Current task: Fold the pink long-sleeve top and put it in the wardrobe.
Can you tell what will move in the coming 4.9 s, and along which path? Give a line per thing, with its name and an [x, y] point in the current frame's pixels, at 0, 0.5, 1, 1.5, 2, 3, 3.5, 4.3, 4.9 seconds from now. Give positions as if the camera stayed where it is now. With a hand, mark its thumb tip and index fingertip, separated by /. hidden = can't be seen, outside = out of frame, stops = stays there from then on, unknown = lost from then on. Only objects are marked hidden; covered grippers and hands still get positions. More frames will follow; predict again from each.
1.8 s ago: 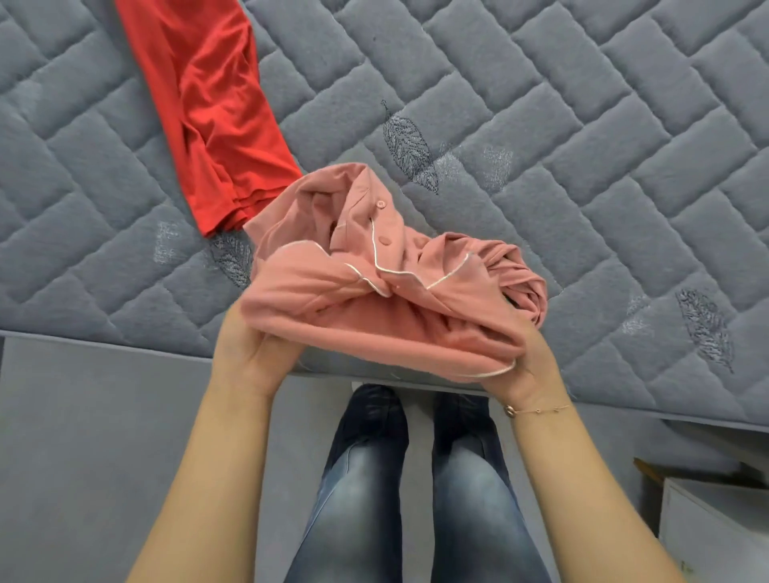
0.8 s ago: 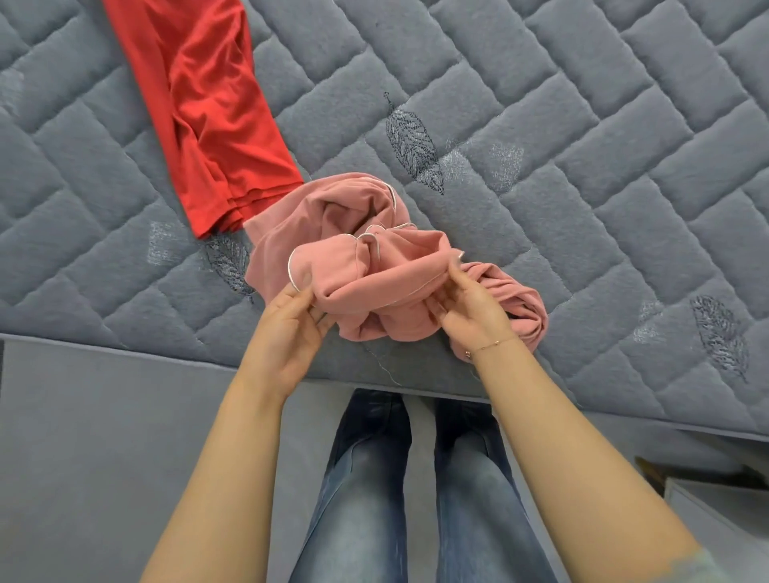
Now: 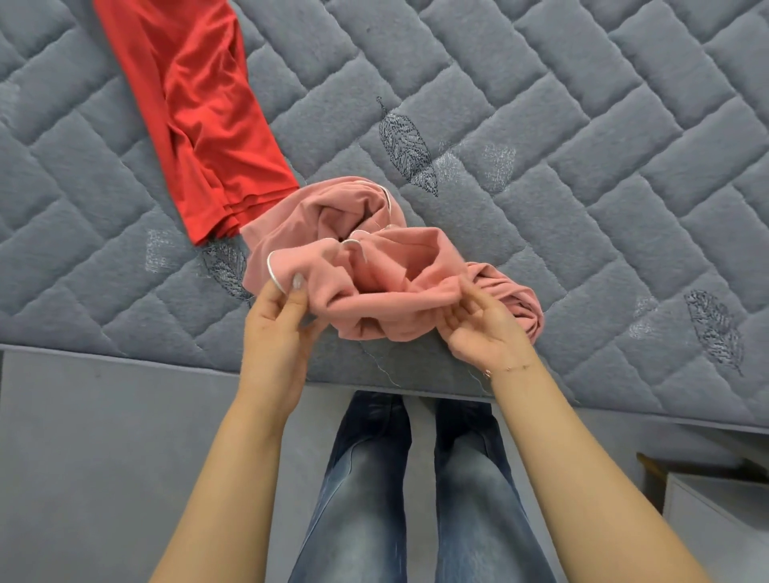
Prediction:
pink long-sleeve top: [375, 264] [381, 259] [380, 256] [429, 197] hidden hidden hidden [567, 203] [558, 209]
left hand: [302, 278]/[316, 261] [298, 241]/[304, 225] [370, 278]/[351, 270] [281, 75]/[283, 86] unknown
right hand: [452, 278]/[445, 278] [476, 263]/[463, 247] [437, 269]/[435, 277] [643, 174]/[625, 200] unknown

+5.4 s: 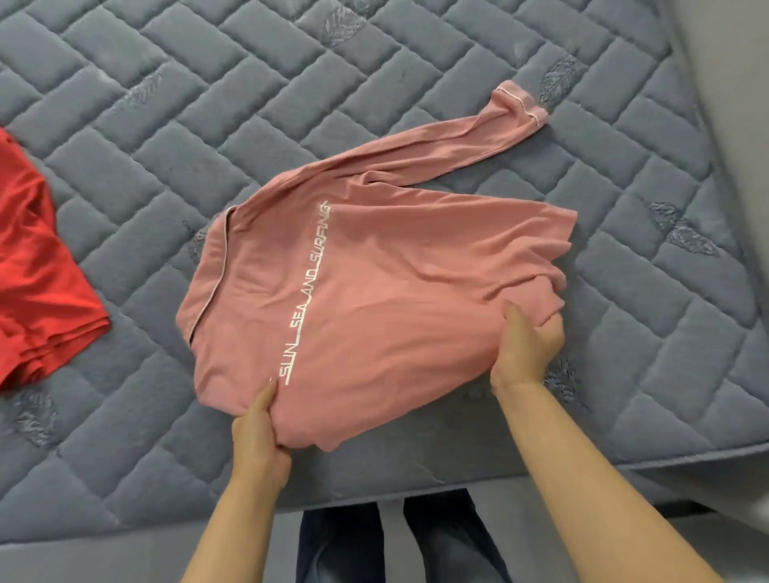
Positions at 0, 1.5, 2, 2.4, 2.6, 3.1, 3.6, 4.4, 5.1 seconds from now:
pink long-sleeve top: [379, 307] [407, 333] [406, 339] [401, 341] [401, 346] [408, 333] [417, 288] [423, 294] [409, 301]
left hand: [281, 379]/[279, 381] [298, 441]/[299, 438] [266, 482]/[263, 492] [236, 478]/[244, 491] [248, 484]/[250, 504] [242, 457]/[260, 448] [279, 348]/[264, 336] [409, 395]/[412, 393] [272, 376]/[247, 364]
right hand: [506, 299]/[532, 293] [540, 484]/[542, 480] [501, 493]/[494, 492] [506, 445]/[490, 442] [536, 479]/[544, 469] [608, 463]/[614, 465] [578, 375]/[574, 369] [598, 398]/[596, 395] [328, 449]/[333, 454]

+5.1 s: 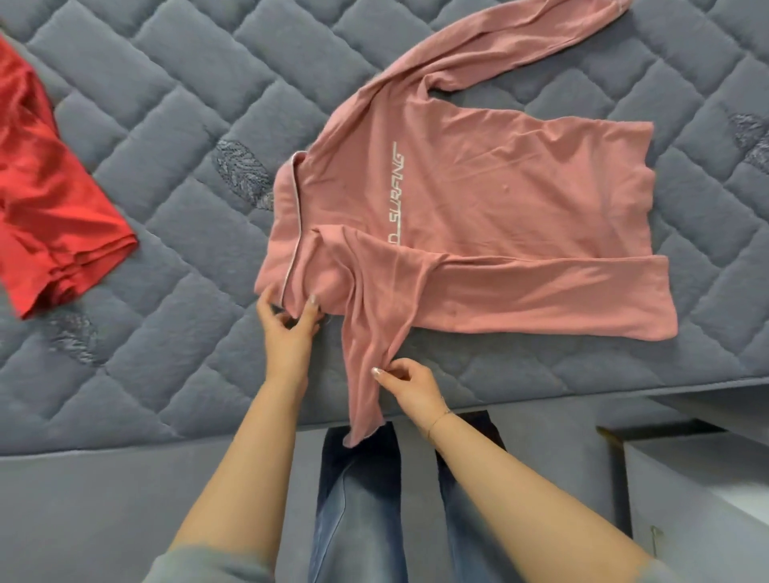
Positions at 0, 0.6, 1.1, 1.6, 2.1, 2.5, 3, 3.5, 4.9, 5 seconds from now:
pink long-sleeve top: [463, 222] [443, 217] [449, 208] [457, 214] [479, 192] [462, 213] [464, 213] [453, 212] [497, 210] [502, 212]
left hand: [318, 299]/[289, 286] [286, 317]/[276, 319] [344, 244]/[353, 240] [357, 218]/[367, 228] [363, 157]/[366, 150] [408, 280]/[408, 272] [348, 285]/[327, 290] [302, 284]/[290, 297] [548, 181]/[548, 152] [561, 152]/[557, 113]
right hand: [374, 370]/[378, 376] [430, 356]/[426, 373] [436, 177]/[440, 179] [521, 231]/[519, 250] [588, 215]/[603, 208] [635, 293]/[632, 281] [588, 308]/[581, 318] [477, 302]/[470, 317] [647, 178]/[654, 163] [638, 149]/[655, 132]

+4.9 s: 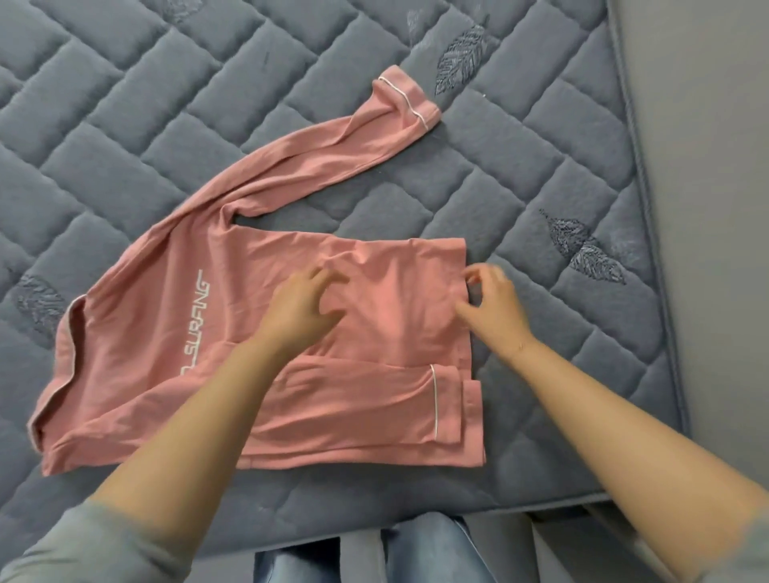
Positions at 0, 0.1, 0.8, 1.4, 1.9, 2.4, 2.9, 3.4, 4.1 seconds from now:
pink long-sleeve top: [282, 349] [290, 349] [263, 351] [253, 352] [249, 346] [315, 343] [283, 339] [269, 371] [232, 365]
left hand: [342, 312]/[344, 279] [355, 281]/[353, 240] [332, 392]/[363, 344] [309, 404]/[345, 396] [334, 349]/[359, 338] [434, 218]/[435, 198] [322, 255]/[312, 244] [288, 343]/[294, 333] [220, 212]/[198, 183]
right hand: [452, 298]/[462, 280] [445, 267]/[470, 245] [450, 357]/[427, 346] [422, 360]/[398, 360] [461, 359]/[447, 344] [495, 346]/[493, 354] [440, 256]/[451, 241] [484, 351]/[470, 344] [336, 196]/[336, 198]

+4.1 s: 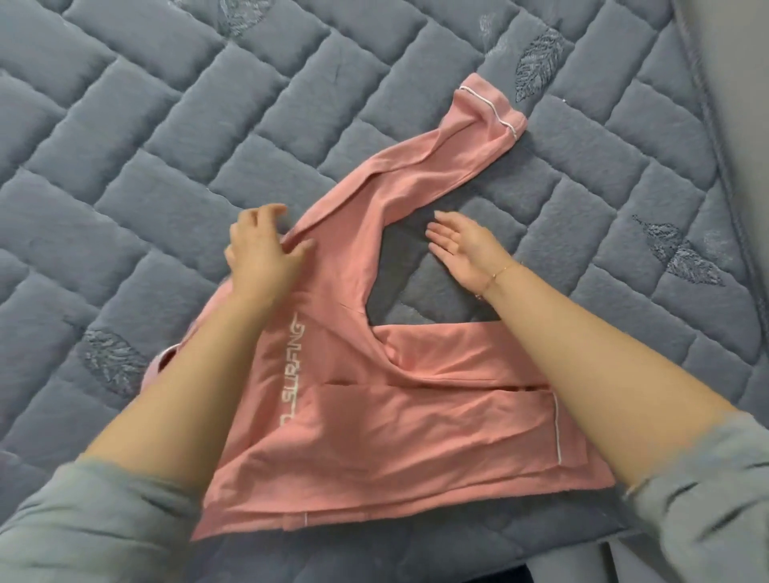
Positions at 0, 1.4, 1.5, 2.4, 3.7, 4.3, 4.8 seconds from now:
pink long-sleeve top: [361, 415] [346, 470] [366, 471] [341, 441] [365, 438] [394, 442] [401, 439]
left hand: [311, 242]/[283, 211] [245, 404]/[211, 428] [243, 385]/[227, 403] [161, 361]/[163, 362] [240, 403]/[213, 363] [426, 417]/[404, 362] [572, 477]/[572, 414]
right hand: [436, 217]/[427, 217] [577, 472]/[576, 433] [598, 440]/[602, 428] [347, 434]/[364, 386] [445, 427]/[463, 384] [579, 398]/[564, 379] [560, 343]/[566, 330]

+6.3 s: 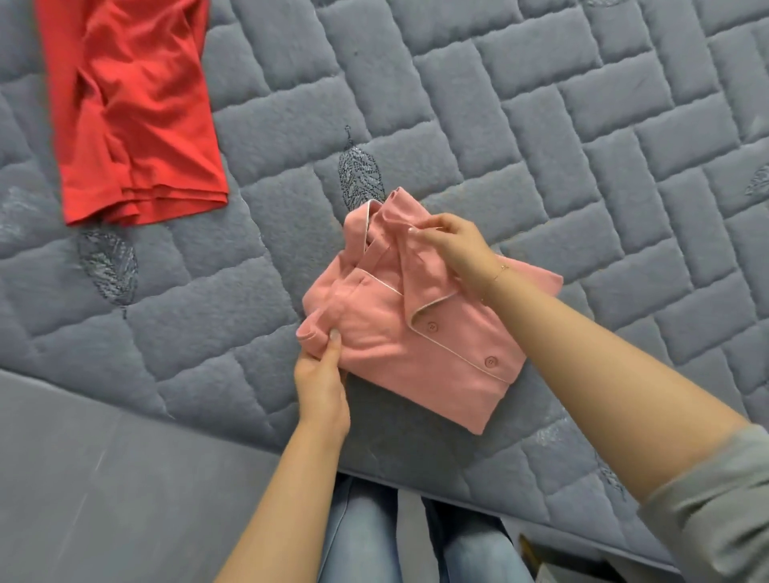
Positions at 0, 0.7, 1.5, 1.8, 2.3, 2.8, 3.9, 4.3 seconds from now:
pink long-sleeve top: [421, 319] [447, 312] [563, 315] [565, 318] [553, 375] [562, 377] [564, 359] [657, 402]
left hand: [340, 332]/[333, 322] [360, 338]/[358, 326] [515, 366]/[489, 336] [532, 388]/[513, 381] [511, 480]/[513, 495] [521, 375]/[496, 374] [537, 304]/[502, 308] [622, 412]/[587, 375]
right hand: [410, 238]/[412, 231] [383, 350]/[389, 298] [642, 303]/[643, 290] [610, 394]/[613, 388] [625, 457]/[621, 465] [614, 399]/[634, 418] [612, 298]/[601, 298] [721, 370]/[712, 348]

